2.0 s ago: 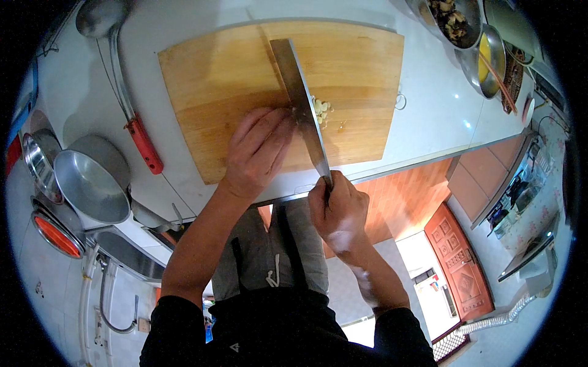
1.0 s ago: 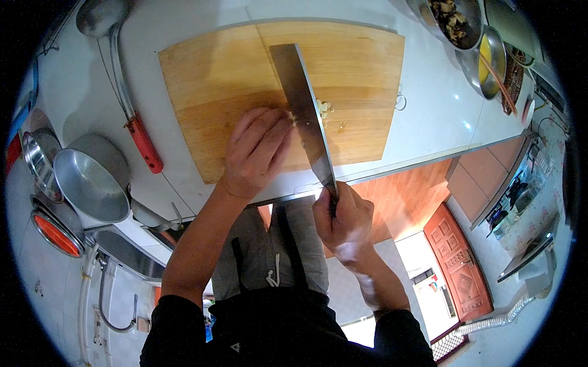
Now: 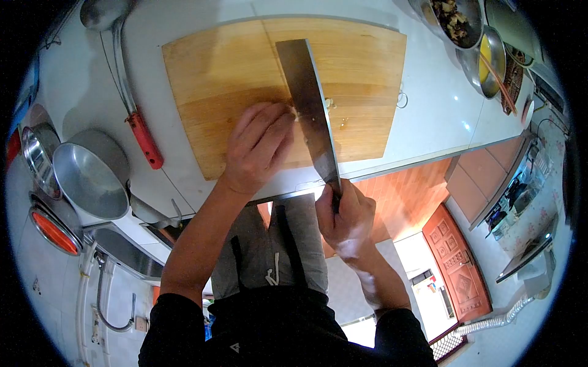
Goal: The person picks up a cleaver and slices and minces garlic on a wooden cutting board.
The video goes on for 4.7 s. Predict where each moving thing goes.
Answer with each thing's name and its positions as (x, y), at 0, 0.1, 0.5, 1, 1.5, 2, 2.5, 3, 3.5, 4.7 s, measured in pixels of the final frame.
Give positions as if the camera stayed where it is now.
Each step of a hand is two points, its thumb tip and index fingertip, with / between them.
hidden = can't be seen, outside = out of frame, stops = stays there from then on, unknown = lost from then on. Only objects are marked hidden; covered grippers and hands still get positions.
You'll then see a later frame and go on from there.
steel cleaver with dark handle: (309, 107) (306, 109) (302, 110) (308, 103) (304, 109) (317, 92) (308, 107) (306, 109) (318, 90) (304, 104)
garlic pieces: (294, 112) (293, 112) (315, 110) (292, 112) (291, 114) (296, 103) (292, 115) (292, 114) (296, 105) (290, 113)
right hand: (326, 186)/(331, 192) (325, 188)/(330, 194) (315, 189)/(323, 191) (322, 188)/(329, 192) (322, 188)/(326, 194) (320, 178)/(329, 182) (320, 191)/(327, 193) (318, 190)/(324, 192) (320, 177)/(328, 182) (317, 187)/(325, 192)

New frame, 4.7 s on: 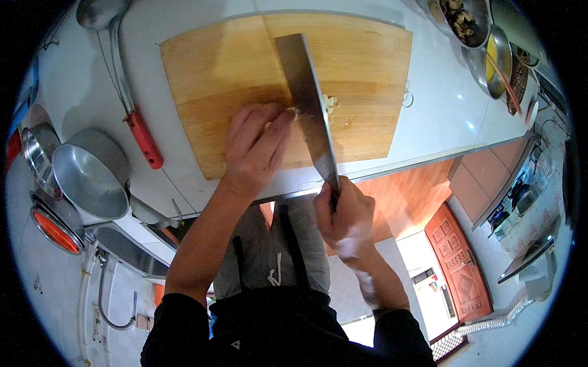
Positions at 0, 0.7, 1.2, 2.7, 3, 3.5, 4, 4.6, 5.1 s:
steel cleaver with dark handle: (308, 102) (307, 99) (309, 96) (306, 93) (313, 84) (307, 95) (302, 95) (306, 93) (300, 83)
garlic pieces: (293, 112) (294, 112) (294, 113) (293, 109) (297, 113) (294, 112) (323, 106) (332, 103) (328, 104)
right hand: (321, 188)/(328, 193) (321, 187)/(330, 192) (325, 182)/(332, 192) (319, 184)/(327, 189) (319, 176)/(329, 180) (321, 185)/(330, 188) (316, 183)/(326, 187) (325, 180)/(331, 189) (317, 168)/(325, 177)

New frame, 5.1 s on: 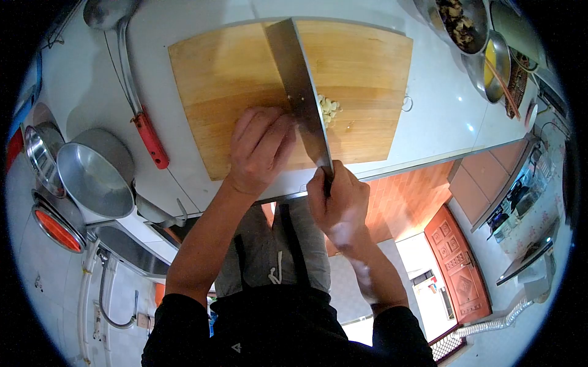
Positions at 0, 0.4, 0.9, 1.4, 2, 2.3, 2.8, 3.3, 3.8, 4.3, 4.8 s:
steel cleaver with dark handle: (301, 89) (334, 92) (340, 95) (288, 117) (292, 141) (300, 155) (299, 159) (312, 165) (336, 131) (340, 103) (336, 105)
garlic pieces: (327, 110) (303, 113) (303, 109) (332, 113) (332, 117) (335, 116) (333, 115) (331, 115) (323, 113) (316, 111) (324, 108)
left hand: (291, 129)/(288, 120) (288, 128)/(288, 117) (301, 155)/(311, 140) (259, 172)/(263, 155) (320, 199)/(326, 173) (327, 176)/(330, 147) (288, 179)/(291, 154) (310, 164)/(312, 131) (241, 128)/(232, 98) (299, 149)/(298, 112) (302, 142)/(308, 108)
right hand: (316, 171)/(324, 179) (333, 177)/(339, 182) (335, 177)/(337, 184) (350, 186)/(362, 170) (346, 195)/(349, 181) (348, 191)/(351, 182) (358, 194)/(359, 182) (363, 197)/(364, 186) (377, 199)/(389, 180) (360, 183)/(366, 165) (356, 182)/(360, 166)

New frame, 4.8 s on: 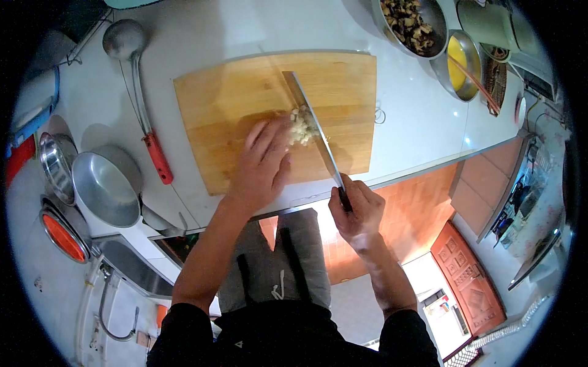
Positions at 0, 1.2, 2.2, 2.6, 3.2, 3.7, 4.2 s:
steel cleaver with dark handle: (312, 122) (281, 123) (295, 105) (311, 95) (309, 109) (288, 112) (283, 110)
left hand: (285, 156)/(287, 125) (244, 140)/(232, 138) (247, 142)/(233, 139) (247, 145)/(236, 142) (247, 144)/(234, 133) (245, 146)/(234, 141) (244, 144)/(232, 135)
right hand: (336, 190)/(338, 173) (351, 160)/(354, 157) (344, 153)/(355, 157) (346, 154)/(357, 161) (326, 170)/(333, 177) (322, 168)/(332, 175) (315, 170)/(325, 176)

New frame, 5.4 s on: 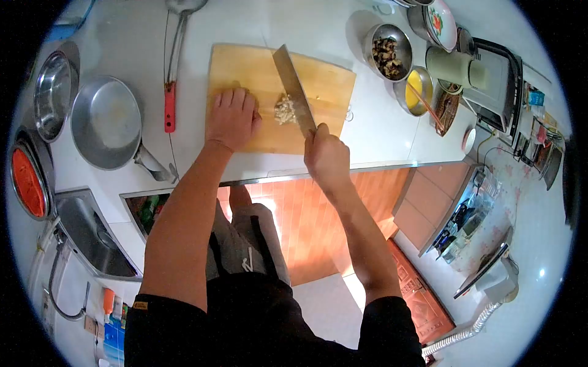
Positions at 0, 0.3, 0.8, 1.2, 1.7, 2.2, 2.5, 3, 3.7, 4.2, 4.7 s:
right hand: (309, 134)/(317, 138) (310, 131)/(318, 135) (301, 135)/(310, 140) (295, 138)/(304, 143) (299, 137)/(308, 143) (304, 135)/(313, 142) (304, 131)/(313, 138) (312, 129)/(322, 135) (318, 124)/(327, 129) (302, 127)/(310, 135) (297, 132)/(307, 140)

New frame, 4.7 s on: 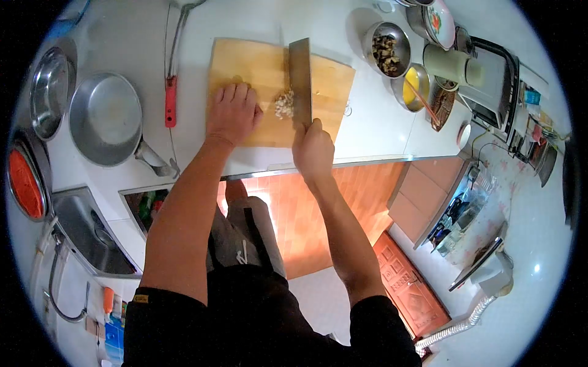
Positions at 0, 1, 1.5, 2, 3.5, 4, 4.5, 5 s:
left hand: (256, 107)/(250, 96) (254, 108)/(249, 100) (255, 109)/(249, 102) (254, 107)/(247, 99) (268, 105)/(248, 94) stops
right hand: (298, 126)/(307, 134) (285, 125)/(291, 138) (285, 126)/(293, 137) (277, 122)/(287, 130) (286, 123)/(296, 133) stops

